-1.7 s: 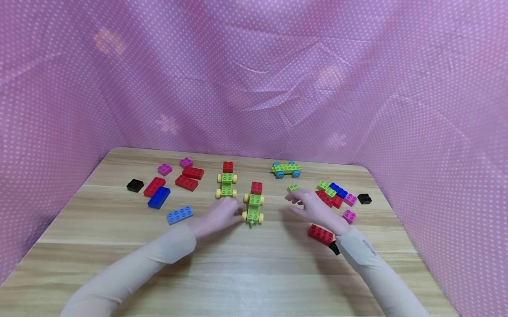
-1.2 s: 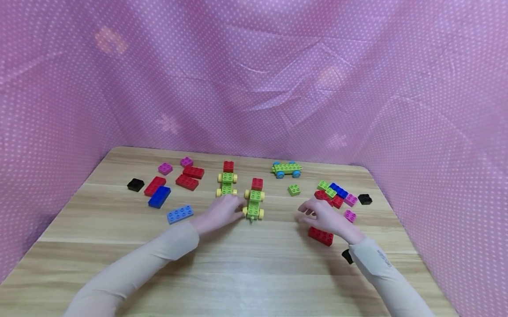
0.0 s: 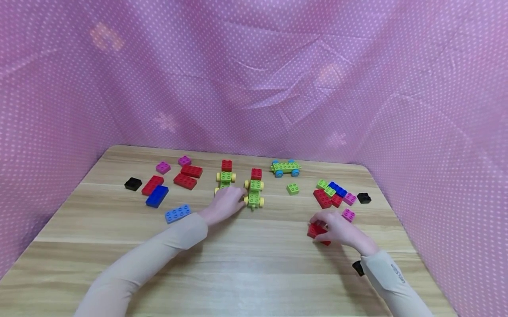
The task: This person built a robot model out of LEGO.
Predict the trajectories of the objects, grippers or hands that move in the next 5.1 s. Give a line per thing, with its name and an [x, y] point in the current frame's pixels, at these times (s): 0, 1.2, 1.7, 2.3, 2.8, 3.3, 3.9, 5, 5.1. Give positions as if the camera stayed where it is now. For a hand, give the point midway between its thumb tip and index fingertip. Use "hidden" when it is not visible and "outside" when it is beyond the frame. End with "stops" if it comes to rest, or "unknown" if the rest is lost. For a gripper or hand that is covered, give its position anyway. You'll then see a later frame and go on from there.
light blue flat brick: [178, 214] hidden [180, 212] [200, 214] [202, 216] [223, 221] [237, 224] [243, 224] [243, 224]
red rectangular brick: [319, 234] [314, 230] [312, 229] [302, 226] [300, 226] [296, 225] [286, 224] [262, 222] [262, 221]
left hand: [243, 201] [200, 204] [181, 211] [198, 214] [192, 216] [213, 222] [228, 223] [233, 224] [234, 224]
right hand: [308, 231] [305, 231] [304, 230] [294, 227] [292, 226] [288, 225] [279, 225] [253, 221] [253, 221]

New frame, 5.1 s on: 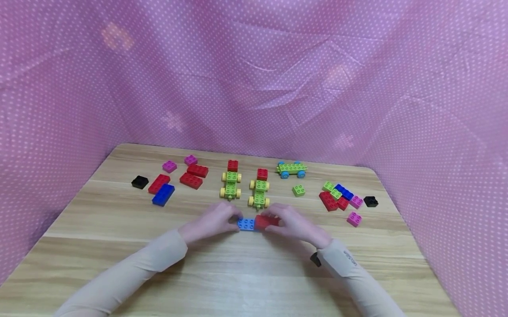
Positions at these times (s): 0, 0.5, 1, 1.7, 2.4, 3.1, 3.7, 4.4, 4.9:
left hand: [239, 225] [240, 224] [240, 224] [240, 224] [239, 225] [239, 224] [239, 224] [239, 224] [222, 208]

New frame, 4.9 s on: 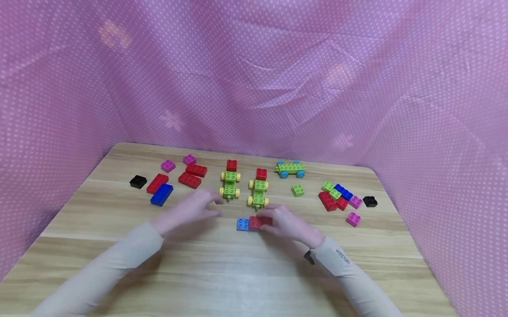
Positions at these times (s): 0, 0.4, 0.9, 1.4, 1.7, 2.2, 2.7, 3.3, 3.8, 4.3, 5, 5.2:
red rectangular brick: [190, 180] [191, 182] [192, 183] [193, 188] [194, 191] [197, 193] [213, 206] [231, 214] [238, 219] stops
left hand: [220, 208] [197, 186] [194, 186] [195, 188] [195, 190] [197, 195] [214, 208] [231, 218] [239, 222] stops

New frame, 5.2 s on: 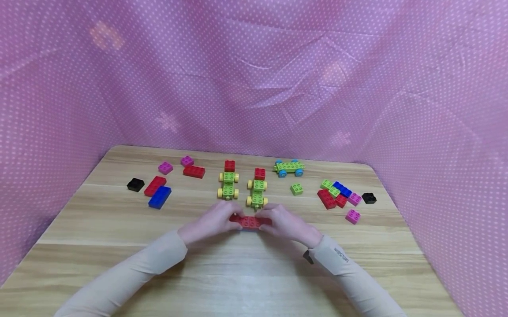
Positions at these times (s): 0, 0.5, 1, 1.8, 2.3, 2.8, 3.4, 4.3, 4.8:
light blue flat brick: [248, 230] [248, 230] [248, 230] [248, 230] [248, 230] [248, 230] [248, 230] [252, 229] [257, 203]
red rectangular brick: [260, 223] [260, 223] [260, 223] [260, 223] [260, 223] [260, 223] [260, 223] [263, 221] [269, 195]
red rectangular brick: [238, 221] [238, 221] [238, 221] [237, 222] [237, 223] [237, 223] [237, 223] [240, 221] [246, 193]
left hand: [241, 223] [242, 222] [242, 223] [242, 222] [230, 182] [225, 165] [225, 167] [223, 173] [223, 173]
right hand: [253, 223] [252, 223] [253, 224] [252, 224] [252, 224] [252, 226] [253, 225] [256, 220] [262, 195]

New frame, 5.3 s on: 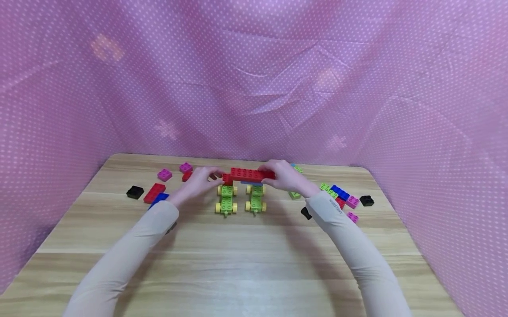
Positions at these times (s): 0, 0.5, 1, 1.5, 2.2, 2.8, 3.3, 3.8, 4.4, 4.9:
green toy car base with yellow wheels and red block: [256, 195] [256, 195] [256, 195] [256, 195] [258, 194] [259, 196] [261, 201] [265, 204] stops
green toy car base with yellow wheels and red block: [227, 195] [227, 195] [227, 195] [227, 195] [227, 195] [227, 197] [230, 201] [233, 205] stops
light blue flat brick: [252, 183] [247, 181] [243, 181] [241, 182] [243, 182] [244, 183] [247, 187] [251, 191] stops
red rectangular brick: [264, 176] [258, 174] [253, 174] [253, 175] [254, 175] [255, 177] [258, 180] [262, 184] stops
red rectangular brick: [242, 174] [237, 172] [233, 173] [231, 174] [233, 175] [234, 177] [236, 180] [239, 183] stops

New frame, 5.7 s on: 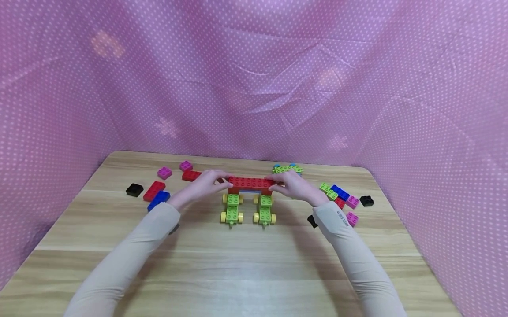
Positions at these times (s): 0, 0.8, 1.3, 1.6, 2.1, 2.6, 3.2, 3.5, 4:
left hand: [230, 180] [230, 181] [231, 182] [230, 182] [231, 182] [232, 182] [230, 182] [230, 183] [213, 174]

